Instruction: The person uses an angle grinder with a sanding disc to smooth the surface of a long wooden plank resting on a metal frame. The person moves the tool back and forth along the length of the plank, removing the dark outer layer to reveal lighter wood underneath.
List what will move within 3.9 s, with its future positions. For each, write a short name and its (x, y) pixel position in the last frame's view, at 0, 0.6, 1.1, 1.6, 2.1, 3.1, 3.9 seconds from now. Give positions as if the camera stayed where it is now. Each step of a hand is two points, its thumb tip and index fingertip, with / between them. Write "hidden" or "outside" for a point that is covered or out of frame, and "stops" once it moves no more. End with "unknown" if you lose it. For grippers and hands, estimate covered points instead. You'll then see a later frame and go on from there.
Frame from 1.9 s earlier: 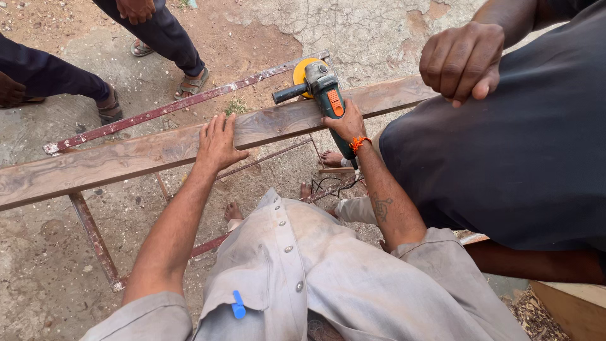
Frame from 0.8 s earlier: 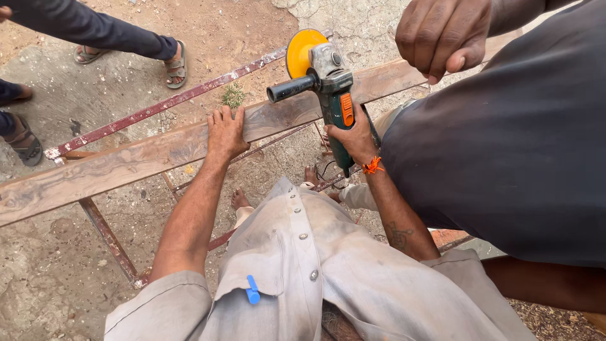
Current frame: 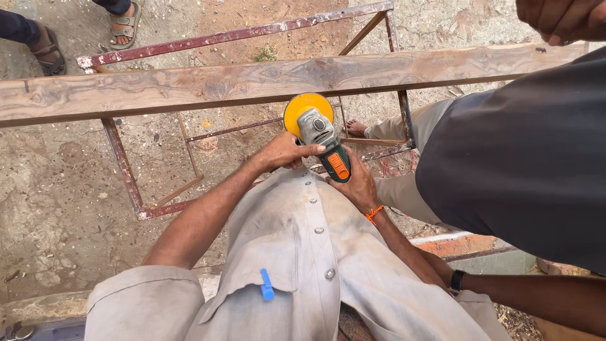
green angle grinder with yellow sanding disc: (329, 150) (307, 178) (289, 173) (147, 186) (241, 264) (331, 306) (354, 308)
left hand: (323, 152)/(301, 161) (297, 185)/(290, 177) (279, 181)/(261, 176) (129, 197)/(121, 194) (220, 262)/(229, 244) (382, 279)/(378, 293) (376, 317)/(362, 301)
right hand: (327, 180)/(344, 145) (311, 202)/(323, 166) (295, 189)/(304, 164) (145, 214)/(174, 184) (222, 296)/(261, 268) (342, 301)/(330, 296) (357, 301)/(344, 295)

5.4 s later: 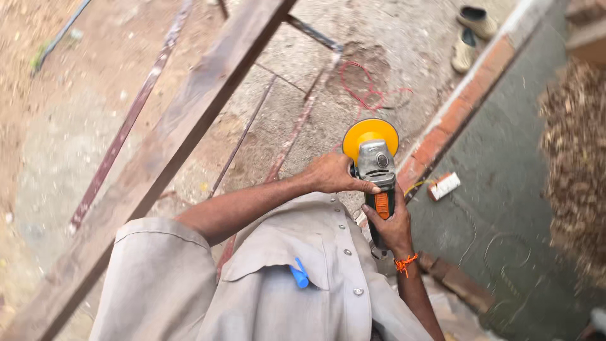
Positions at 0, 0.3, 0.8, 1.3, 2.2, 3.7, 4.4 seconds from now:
green angle grinder with yellow sanding disc: (379, 186) (266, 151) (197, 150) (136, 220) (159, 190) outside outside
left hand: (373, 195)/(355, 173) (264, 161)/(243, 170) (197, 151)/(183, 169) (136, 225)/(127, 236) (156, 193)/(148, 206) outside outside
right hand: (363, 205)/(384, 180) (276, 173)/(276, 134) (206, 166)/(201, 137) (143, 238)/(140, 202) (171, 205)/(168, 177) outside/(62, 335) outside

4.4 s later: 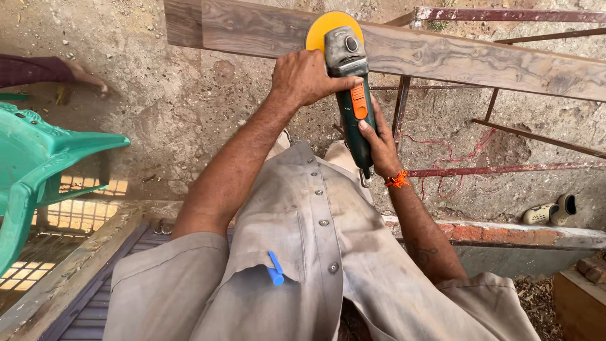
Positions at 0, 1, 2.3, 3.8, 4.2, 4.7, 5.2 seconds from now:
green angle grinder with yellow sanding disc: (352, 83) (406, 90) (565, 126) outside outside (556, 101) (600, 138)
left hand: (357, 85)/(317, 74) (413, 94)/(372, 79) (568, 130)/(521, 105) outside outside (564, 103)/(520, 101) outside/(562, 130)
right hand: (359, 124)/(366, 95) (410, 129)/(419, 103) (563, 139)/(603, 113) outside outside (565, 136)/(565, 111) (604, 171)/(605, 148)

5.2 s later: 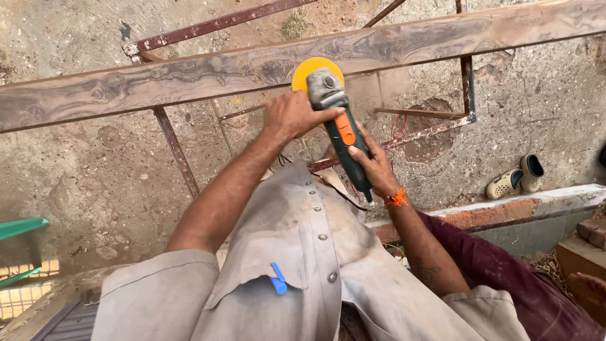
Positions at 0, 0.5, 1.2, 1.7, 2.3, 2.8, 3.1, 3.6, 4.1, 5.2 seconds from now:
green angle grinder with yellow sanding disc: (335, 116) (217, 98) (427, 72) (351, 82) (103, 116) outside outside (117, 117) (307, 81) (523, 57)
left hand: (338, 118)/(305, 117) (215, 101)/(192, 114) (436, 71)/(396, 62) (359, 82)/(325, 72) (102, 118)/(90, 118) outside outside (117, 117)/(96, 117) (304, 74)/(289, 64) (538, 53)/(494, 31)
right hand: (350, 149)/(356, 122) (245, 137)/(245, 103) (436, 110)/(439, 86) (368, 117)/(368, 92) (129, 150)/(133, 120) outside outside (139, 155)/(149, 125) (320, 115)/(327, 90) (527, 93)/(519, 75)

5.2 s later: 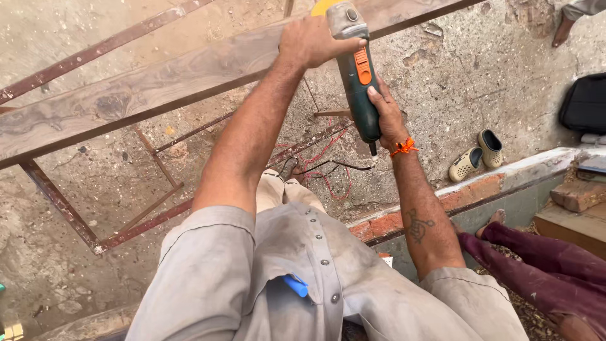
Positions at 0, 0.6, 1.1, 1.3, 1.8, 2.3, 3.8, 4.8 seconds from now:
green angle grinder with yellow sanding disc: (355, 52) (202, 85) (405, 31) (472, 7) (380, 31) (411, 20) outside (461, 5)
left hand: (359, 47)/(323, 32) (202, 83)/(177, 100) (413, 28)/(370, 36) (488, 1)/(439, 8) (385, 28)/(346, 46) (412, 21)/(373, 40) outside (466, 4)/(416, 17)
right hand: (367, 88)/(366, 70) (241, 115)/(238, 90) (429, 60)/(424, 36) (497, 39)/(487, 21) (413, 60)/(402, 39) (445, 52)/(433, 28) (530, 21)/(520, 4) (490, 39)/(480, 18)

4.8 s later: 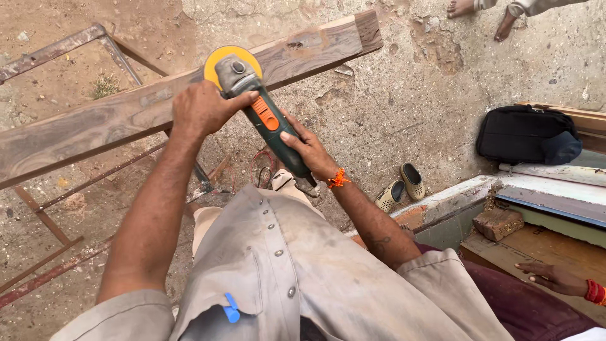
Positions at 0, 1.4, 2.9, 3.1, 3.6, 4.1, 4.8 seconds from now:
green angle grinder with yellow sanding disc: (253, 99) (144, 126) outside outside outside outside outside
left hand: (256, 99)/(217, 107) (144, 129)/(118, 133) outside outside outside outside outside
right hand: (283, 135)/(282, 109) (183, 159)/(181, 131) (21, 241)/(44, 204) outside outside outside outside

